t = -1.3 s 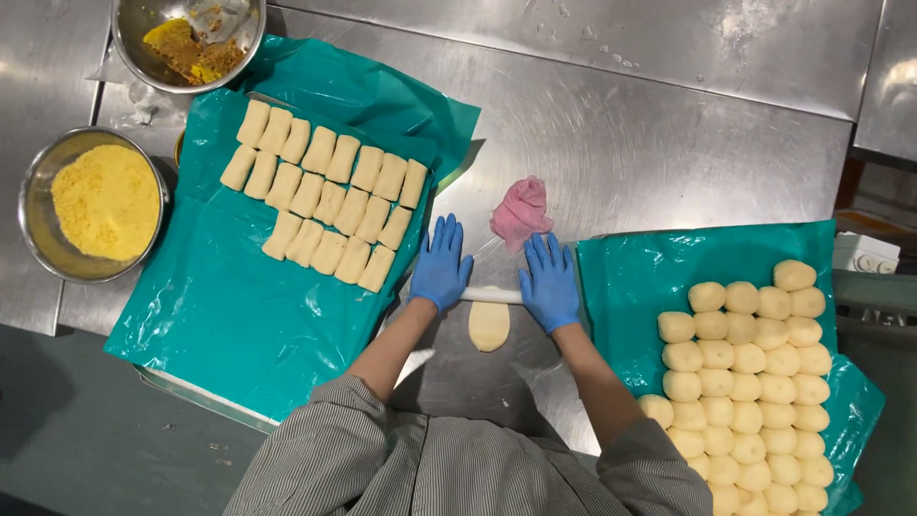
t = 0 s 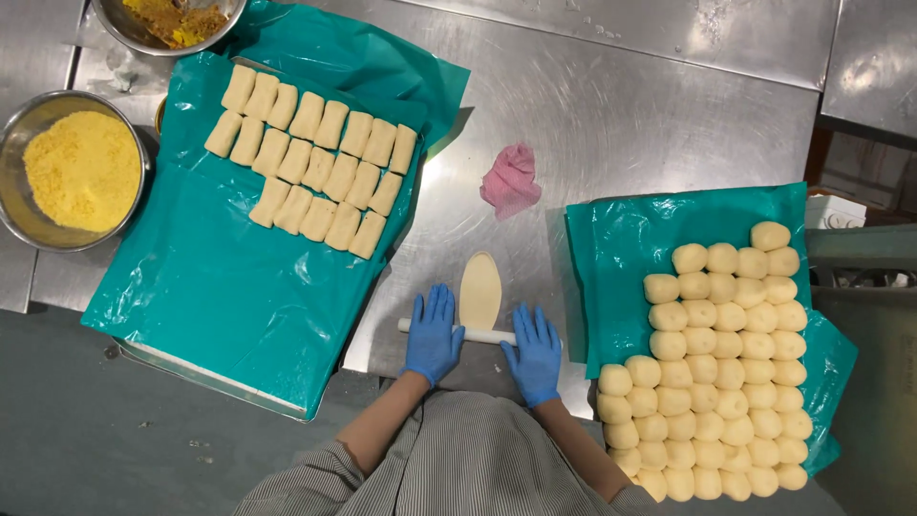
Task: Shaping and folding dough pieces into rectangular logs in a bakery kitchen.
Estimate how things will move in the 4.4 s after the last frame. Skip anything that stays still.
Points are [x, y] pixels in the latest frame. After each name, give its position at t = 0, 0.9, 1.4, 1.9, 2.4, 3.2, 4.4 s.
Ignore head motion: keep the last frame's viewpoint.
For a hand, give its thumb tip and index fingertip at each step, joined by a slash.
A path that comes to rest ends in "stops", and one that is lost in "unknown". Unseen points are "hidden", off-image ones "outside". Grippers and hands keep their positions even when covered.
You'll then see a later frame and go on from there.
white rolling pin: [481, 335] [488, 252] [491, 218] stops
left hand: [463, 327]/[447, 292] [467, 206]/[454, 174] [478, 264]/[478, 236] [475, 283]/[476, 256] [475, 348]/[470, 294] [476, 340]/[469, 272] [474, 308]/[473, 277]
right hand: [503, 340]/[518, 309] [516, 208]/[525, 177] [495, 263]/[495, 243] [487, 286]/[485, 260] [483, 339]/[498, 295] [482, 339]/[501, 274] [483, 310]/[489, 276]

